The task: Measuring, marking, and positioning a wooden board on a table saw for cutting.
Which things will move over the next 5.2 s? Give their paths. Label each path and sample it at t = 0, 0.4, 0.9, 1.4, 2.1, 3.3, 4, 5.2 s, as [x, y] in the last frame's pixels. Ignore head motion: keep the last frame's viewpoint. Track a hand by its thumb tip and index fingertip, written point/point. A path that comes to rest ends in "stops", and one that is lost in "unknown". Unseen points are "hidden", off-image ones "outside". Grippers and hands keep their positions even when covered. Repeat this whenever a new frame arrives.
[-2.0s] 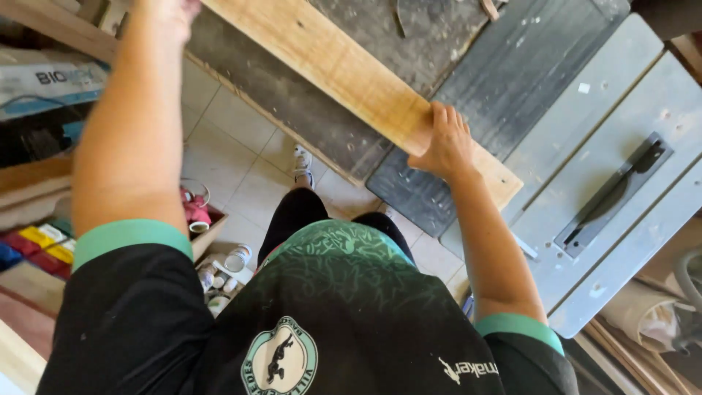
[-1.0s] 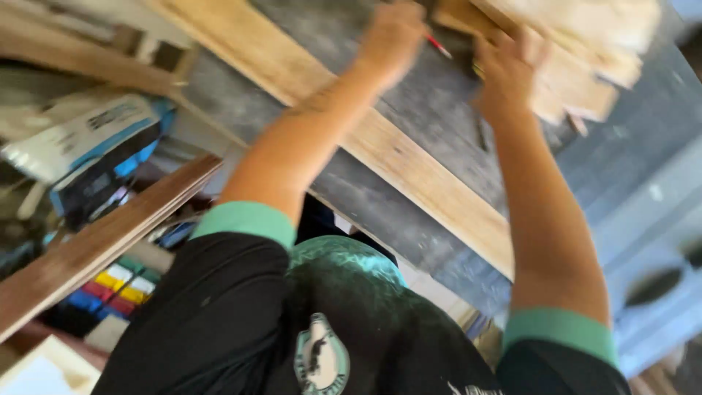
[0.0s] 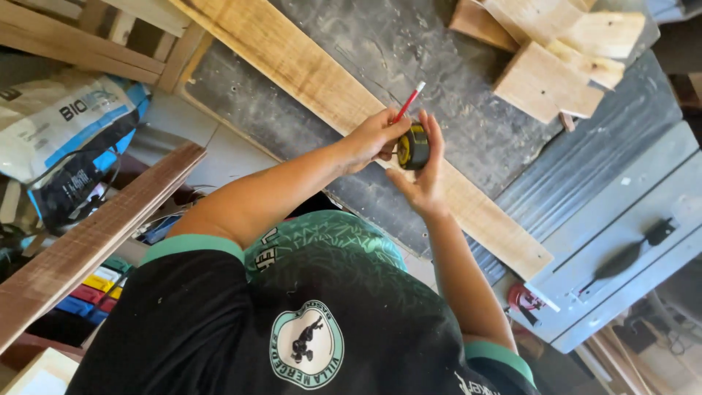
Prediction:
black and yellow tape measure: [412, 147] [404, 182] [398, 205] [315, 79] [289, 57] [512, 258] [517, 263] [517, 265]
red pencil: [406, 105] [399, 139] [218, 25] [306, 146] [343, 161] [347, 144] [474, 217] [516, 226]
left hand: [415, 120]/[409, 129] [404, 172]/[397, 160] [258, 39]/[241, 48] [320, 146]/[309, 169] [344, 166]/[341, 169] [365, 148]/[361, 155] [485, 218]/[489, 218] [524, 234]/[525, 233]
right hand: [397, 165]/[431, 120] [382, 194]/[406, 143] [395, 174]/[400, 187] [297, 50]/[302, 72] [266, 23]/[275, 45] [517, 233]/[508, 238] [523, 237]/[516, 245] [521, 238]/[517, 243]

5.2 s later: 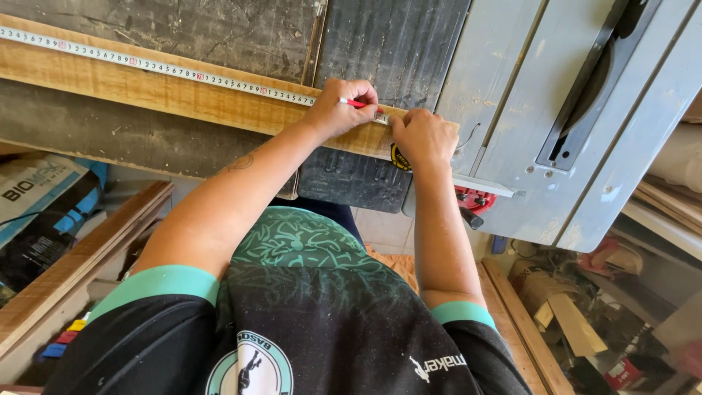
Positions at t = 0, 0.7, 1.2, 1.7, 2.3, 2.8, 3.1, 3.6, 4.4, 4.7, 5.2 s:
long wooden board with saw marks: [181, 86] [181, 86] [181, 86] [181, 86] [181, 86] [224, 98] [262, 106] [297, 106] [326, 113] [291, 109] [299, 106]
black and yellow tape measure: [401, 157] [402, 156] [314, 201] [291, 192] [177, 26] outside outside hidden hidden hidden hidden
red pencil: [359, 104] [354, 101] [214, 175] [239, 164] [166, 18] hidden hidden hidden hidden hidden hidden
red miter gauge: [474, 199] [474, 199] [474, 199] [474, 199] [474, 199] [474, 199] [474, 199] [458, 198] [439, 197] [435, 197] [442, 195]
left hand: [376, 110]/[376, 109] [373, 103]/[371, 104] [240, 187]/[208, 186] [238, 178]/[231, 177] [209, 47]/[191, 13] unknown
right hand: [390, 119]/[401, 129] [389, 119]/[398, 130] [284, 178]/[292, 176] [258, 171]/[273, 163] [190, 4]/outside [260, 133]/[264, 72] [302, 141]/[310, 81] [437, 199]/[461, 197] [433, 217]/[481, 199] [428, 215]/[476, 200] [428, 212]/[478, 199]

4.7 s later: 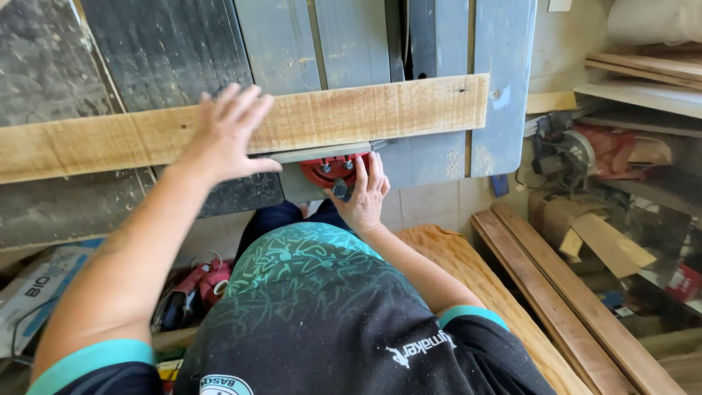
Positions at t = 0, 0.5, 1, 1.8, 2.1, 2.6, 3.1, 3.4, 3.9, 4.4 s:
long wooden board with saw marks: [197, 134] [209, 127] [205, 126] [202, 124] [202, 121] [200, 119] [218, 114] [222, 104] [224, 111] [233, 107]
left hand: [277, 174]/[270, 101] [282, 160]/[308, 115] [281, 161]/[307, 115] [281, 159]/[306, 114] [278, 160]/[304, 114] [278, 158]/[304, 113] [203, 175]/[216, 88] [185, 157]/[192, 90] [189, 162]/[193, 92] [232, 176]/[229, 92]
right hand: [325, 190]/[358, 157] [322, 187]/[357, 155] [338, 196]/[360, 179] [338, 184]/[340, 180] [335, 191]/[339, 186] [335, 189]/[340, 186] [341, 197]/[355, 195] [335, 178]/[339, 156] [342, 177]/[340, 154] [323, 174]/[339, 150]

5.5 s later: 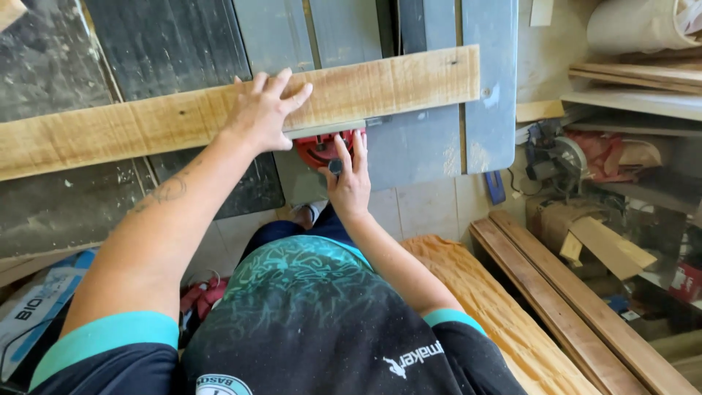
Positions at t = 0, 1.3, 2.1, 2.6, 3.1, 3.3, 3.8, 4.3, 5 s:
long wooden board with saw marks: [214, 116] [208, 98] [210, 81] [209, 72] [206, 66] [205, 63] [201, 55] [199, 53] [185, 94]
red miter gauge: [326, 147] [323, 133] [319, 117] [317, 111] [317, 104] [316, 100] [313, 93] [318, 95] [326, 127]
short wooden offcut: hidden hidden hidden hidden hidden hidden hidden [436, 13] [462, 10]
left hand: [288, 142]/[309, 85] [288, 128]/[305, 69] [286, 114]/[301, 52] [284, 107]/[300, 42] [283, 99]/[298, 34] [281, 95]/[298, 30] [282, 85]/[296, 20] [282, 90]/[293, 17] [285, 125]/[272, 56]
right hand: [323, 161]/[337, 137] [322, 148]/[335, 121] [318, 135]/[333, 106] [317, 126]/[331, 97] [316, 120]/[331, 90] [316, 117]/[330, 87] [314, 109]/[329, 77] [324, 124]/[338, 85] [487, 53]/outside

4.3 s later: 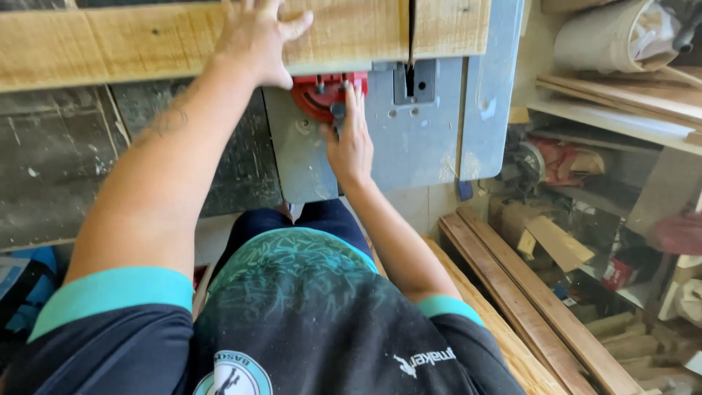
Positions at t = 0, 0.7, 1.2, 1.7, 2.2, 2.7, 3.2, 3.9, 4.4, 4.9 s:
long wooden board with saw marks: [203, 39] [187, 84] [46, 108] [17, 110] [184, 151] [324, 267] [494, 392] [538, 332] [522, 323] [528, 330]
red miter gauge: [327, 94] [338, 126] stops
short wooden offcut: [452, 26] [476, 27] [261, 113] hidden hidden hidden hidden hidden hidden hidden
left hand: [290, 86]/[307, 10] [294, 125]/[284, 51] [247, 105]/[226, 93] outside outside [184, 345]/[208, 273] [349, 316]/[381, 286] [404, 268]/[403, 248] [451, 288]/[442, 267] [469, 289]/[459, 272]
right hand: [328, 123]/[347, 86] [490, 69]/[516, 12] [317, 185]/[339, 105] [187, 132]/[132, 53] outside outside/[360, 367] [478, 384]/[473, 372] [523, 311]/[505, 314] [511, 307]/[493, 307] [518, 314]/[493, 309]

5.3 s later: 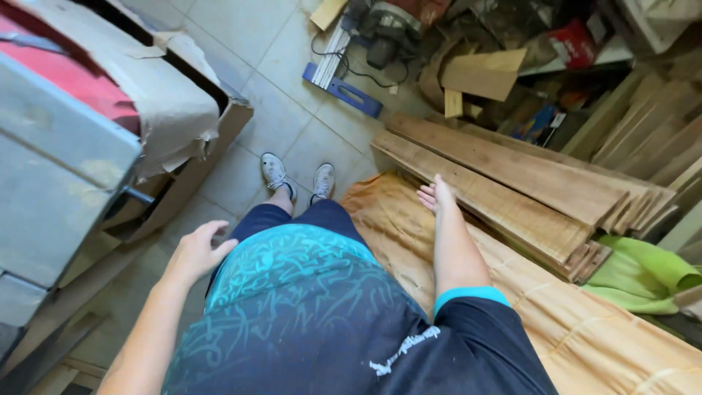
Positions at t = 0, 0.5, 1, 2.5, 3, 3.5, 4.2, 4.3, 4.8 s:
long smooth wooden board: hidden outside outside [75, 300] outside outside outside outside outside
left hand: [235, 242]/[227, 225] [209, 214]/[203, 201] [244, 163]/[233, 158] [101, 358]/[112, 365] unknown
right hand: [438, 170]/[430, 183] outside outside outside [13, 290]/outside [2, 238]/outside outside outside outside

